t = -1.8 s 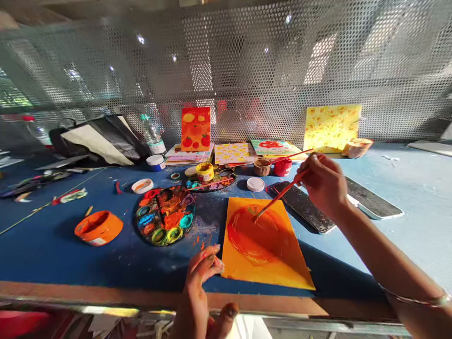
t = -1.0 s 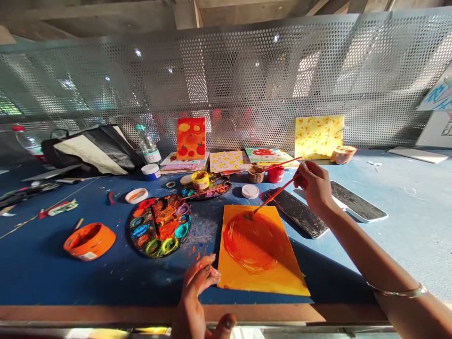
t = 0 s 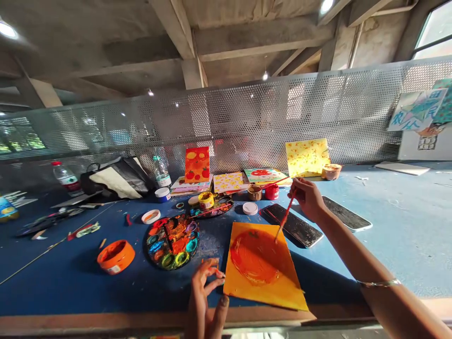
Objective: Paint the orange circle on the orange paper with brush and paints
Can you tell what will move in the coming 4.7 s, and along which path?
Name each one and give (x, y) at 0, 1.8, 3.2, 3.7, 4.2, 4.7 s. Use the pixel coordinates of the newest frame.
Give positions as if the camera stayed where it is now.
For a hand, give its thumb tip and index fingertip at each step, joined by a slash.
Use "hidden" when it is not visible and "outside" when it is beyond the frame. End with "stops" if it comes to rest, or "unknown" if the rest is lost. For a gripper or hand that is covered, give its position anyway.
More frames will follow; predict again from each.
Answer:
red-handled paintbrush: (285, 216) (286, 210) (277, 197) (268, 202) (224, 181) (257, 177)
orange paper with painted circle: (260, 262) (244, 256) stops
left hand: (218, 292)/(212, 264) (226, 218)/(224, 211) (196, 228)/(198, 218) (145, 281)/(145, 258) (158, 262)/(151, 241) (156, 262)/(144, 244)
right hand: (289, 177)/(295, 186) (294, 224)/(290, 229) (289, 218)/(284, 223) (277, 209)/(280, 210) (232, 174)/(236, 176) (260, 162)/(262, 168)

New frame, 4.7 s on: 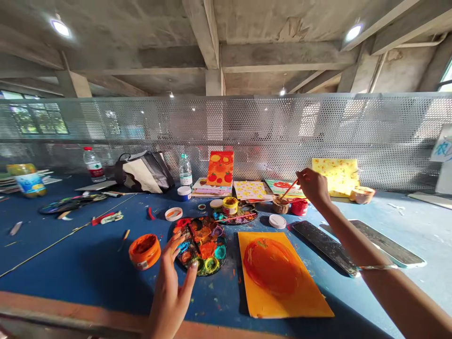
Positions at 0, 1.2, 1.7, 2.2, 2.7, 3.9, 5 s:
red-handled paintbrush: (291, 186) (284, 189) (283, 192) (284, 192) (284, 190) (286, 191) (284, 186)
left hand: (191, 261)/(179, 239) (192, 256)/(175, 238) (193, 255)/(177, 237) (195, 254)/(179, 236) stops
right hand: (297, 172)/(297, 179) (284, 176)/(283, 180) stops

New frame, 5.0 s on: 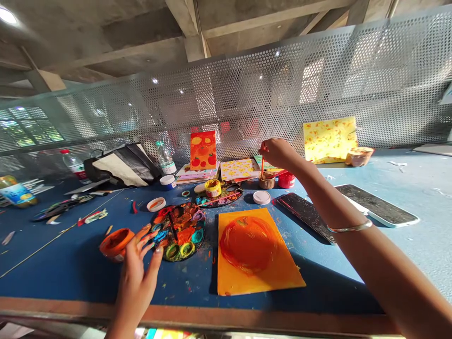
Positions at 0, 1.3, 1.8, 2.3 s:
red-handled paintbrush: (263, 162) (266, 160) (267, 153) (236, 164)
right hand: (261, 151)/(262, 154) (263, 146)/(265, 149) (270, 134)/(270, 143) (243, 140)/(249, 150)

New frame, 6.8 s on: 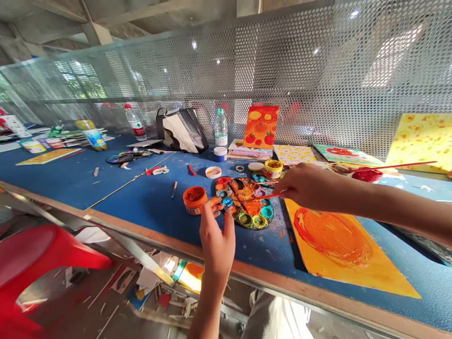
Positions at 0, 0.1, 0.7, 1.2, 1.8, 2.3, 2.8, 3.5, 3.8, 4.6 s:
red-handled paintbrush: hidden (289, 184) (351, 181) outside (435, 219) (406, 219) (392, 213) (362, 181) (362, 175) (349, 189)
orange paint jar: (195, 200) (195, 200) (195, 200) (205, 191) (306, 172) (296, 181) (300, 185) (300, 177) (284, 170) (196, 174)
left hand: (226, 209)/(220, 201) (226, 209)/(220, 201) (205, 207)/(171, 192) (217, 199)/(192, 169) (298, 184)/(313, 145) (288, 192)/(301, 156) (291, 192)/(313, 162) (299, 183)/(311, 159) (286, 180)/(283, 150) (208, 174)/(187, 163)

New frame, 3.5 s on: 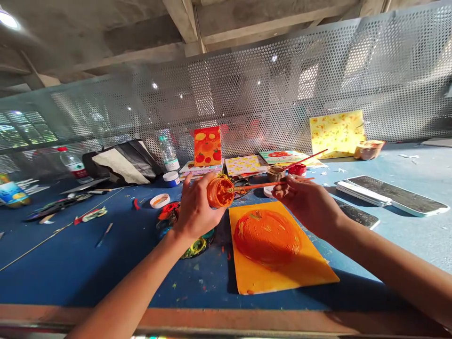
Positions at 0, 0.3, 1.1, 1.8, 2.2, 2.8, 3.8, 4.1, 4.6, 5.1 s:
red-handled paintbrush: (272, 184) (274, 178) (269, 193) (257, 194) (262, 193) (263, 192) (262, 191) (264, 189) (265, 192) (275, 188)
orange paint jar: (220, 193) (215, 187) (132, 213) (128, 220) stops
left hand: (227, 198)/(217, 175) (222, 197)/(206, 169) (149, 209)/(121, 203) (230, 284)/(210, 226) (262, 314)/(236, 233) (257, 327)/(247, 282) (264, 330)/(248, 286) (262, 325)/(248, 285) (262, 327)/(248, 288) (261, 326)/(247, 290)
right hand: (282, 176)/(286, 181) (288, 171)/(289, 175) (278, 179)/(288, 184) (258, 180)/(269, 186) (260, 180)/(271, 184) (262, 181)/(274, 182) (261, 180)/(274, 183) (264, 179)/(276, 182) (265, 182)/(277, 184) (272, 180)/(284, 182)

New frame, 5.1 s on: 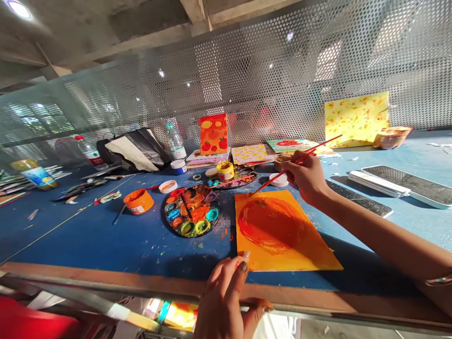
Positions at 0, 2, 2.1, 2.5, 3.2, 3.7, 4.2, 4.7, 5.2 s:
red-handled paintbrush: (279, 174) (278, 178) (284, 173) (309, 154) (279, 174) (277, 183) (258, 211) (281, 190) (282, 162)
orange paint jar: (138, 202) (138, 202) (138, 202) (138, 202) (174, 190) (225, 176) (223, 177) (217, 177) (229, 183)
orange paper with painted circle: (279, 230) (283, 239) (277, 240) stops
left hand: (257, 298)/(244, 265) (257, 300)/(243, 264) (256, 301)/(236, 260) (202, 254)/(184, 218) (181, 201)/(160, 170) (230, 185)/(216, 154) (228, 187)/(213, 158) (227, 188)/(207, 162) (236, 193)/(221, 170)

